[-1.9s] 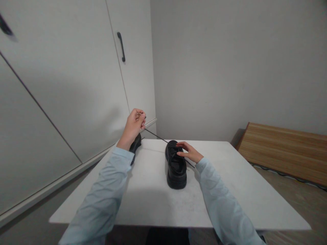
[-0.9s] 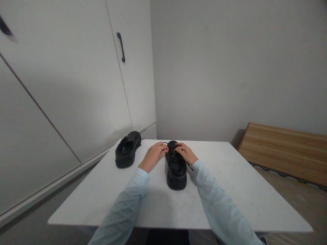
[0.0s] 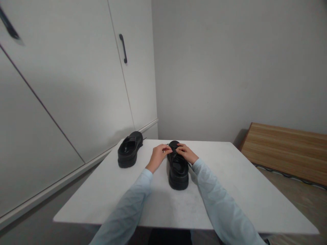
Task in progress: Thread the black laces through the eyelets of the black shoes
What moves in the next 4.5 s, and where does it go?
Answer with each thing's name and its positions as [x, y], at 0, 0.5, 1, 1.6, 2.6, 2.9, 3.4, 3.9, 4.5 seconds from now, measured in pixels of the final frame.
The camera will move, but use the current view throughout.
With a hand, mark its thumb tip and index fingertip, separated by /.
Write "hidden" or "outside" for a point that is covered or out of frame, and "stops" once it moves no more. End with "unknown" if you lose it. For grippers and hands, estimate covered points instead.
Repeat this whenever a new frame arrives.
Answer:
black shoelace: [174, 152] [176, 151] [180, 150] [181, 150] [181, 153] [181, 154] [182, 153] [181, 153] [178, 153]
left hand: [172, 149]/[172, 151] [175, 151]/[173, 147] [178, 157]/[172, 141] [176, 156]/[172, 143] [178, 154]/[178, 152] [179, 154]/[179, 154] [180, 155]/[180, 154] [180, 154]/[180, 154] [174, 149]/[175, 149]
right hand: [176, 151]/[174, 153] [176, 149]/[176, 151] [186, 139]/[185, 141] [210, 131]/[209, 136] [180, 148]/[184, 150] [179, 150]/[184, 151] [178, 151]/[183, 152] [179, 153]/[179, 146] [179, 156]/[177, 147]

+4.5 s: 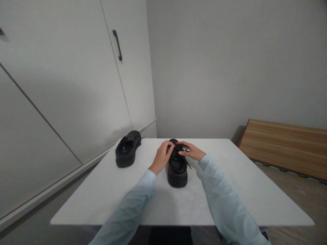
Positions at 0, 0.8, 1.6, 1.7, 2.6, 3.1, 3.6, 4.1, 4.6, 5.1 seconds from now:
left hand: [173, 146]/[174, 147] [161, 139]/[161, 142] [169, 144]/[169, 147] [169, 143]/[168, 146] [169, 145]/[168, 147] [168, 146]/[168, 148] [174, 145]/[174, 145] [175, 147]/[175, 148] [173, 145]/[173, 146] [172, 146]/[172, 147]
right hand: [178, 154]/[176, 144] [179, 153]/[176, 144] [181, 144]/[181, 144] [181, 144]/[182, 145] [183, 145]/[184, 146] [183, 146]/[185, 147] [180, 143]/[182, 145] [177, 145]/[181, 148] [179, 143]/[183, 146] [182, 145]/[185, 147]

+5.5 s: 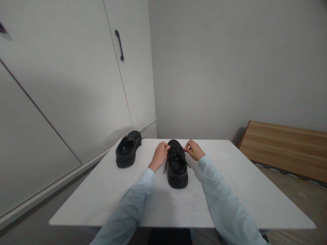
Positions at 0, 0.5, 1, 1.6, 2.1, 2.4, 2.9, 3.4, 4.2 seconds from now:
left hand: [168, 146]/[168, 149] [167, 149]/[167, 151] [172, 146]/[171, 144] [177, 151]/[175, 151] [169, 149]/[169, 151] [167, 152]/[167, 154] [177, 149]/[176, 148] [174, 148]/[174, 150] [168, 152]/[168, 154]

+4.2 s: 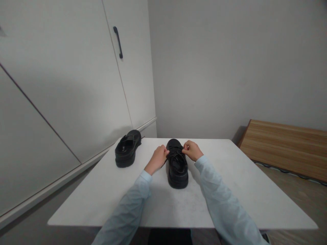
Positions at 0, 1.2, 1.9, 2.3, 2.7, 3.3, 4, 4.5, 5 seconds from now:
left hand: [167, 151]/[167, 154] [169, 150]/[168, 152] [172, 154]/[169, 161] [176, 150]/[175, 149] [180, 153]/[177, 151] [174, 150]/[176, 147] [175, 149]/[172, 151] [169, 141]/[168, 146] [163, 138]/[162, 143]
right hand: [184, 151]/[186, 151] [181, 159]/[182, 158] [182, 156]/[183, 159] [177, 148]/[176, 151] [178, 144]/[177, 148] [179, 143]/[179, 146] [185, 140]/[181, 144] [190, 135]/[190, 144] [193, 135]/[194, 143]

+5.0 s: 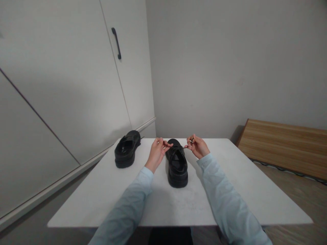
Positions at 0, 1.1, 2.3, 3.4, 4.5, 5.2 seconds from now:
left hand: [163, 137]/[162, 142] [167, 142]/[163, 146] [174, 153]/[170, 154] [167, 151]/[171, 150] [176, 147]/[175, 148] [175, 148]/[175, 149]
right hand: [193, 133]/[194, 142] [184, 140]/[188, 145] [178, 159]/[184, 159] [179, 150]/[174, 146] [178, 151]/[174, 147] [177, 149]/[176, 149]

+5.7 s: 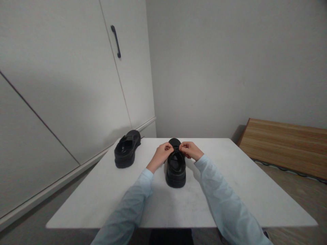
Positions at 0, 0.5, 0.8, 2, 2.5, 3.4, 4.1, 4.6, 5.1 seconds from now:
black leather shoe: [176, 163] [176, 163] [176, 163] [176, 163] [176, 163] [176, 163] [174, 161] [174, 162] [180, 157]
left hand: [172, 150]/[173, 151] [173, 150]/[171, 152] [175, 150]/[172, 152] [171, 152]/[168, 155] [171, 152]/[167, 156] [162, 148]/[162, 149] [162, 150]/[163, 151] [162, 152]/[163, 153] [161, 152]/[163, 154]
right hand: [180, 150]/[180, 150] [179, 150]/[182, 151] [177, 149]/[182, 152] [182, 154]/[186, 154] [184, 155]/[186, 156] [183, 142]/[181, 142] [171, 175]/[170, 171] [169, 176]/[171, 171] [179, 168]/[182, 164]

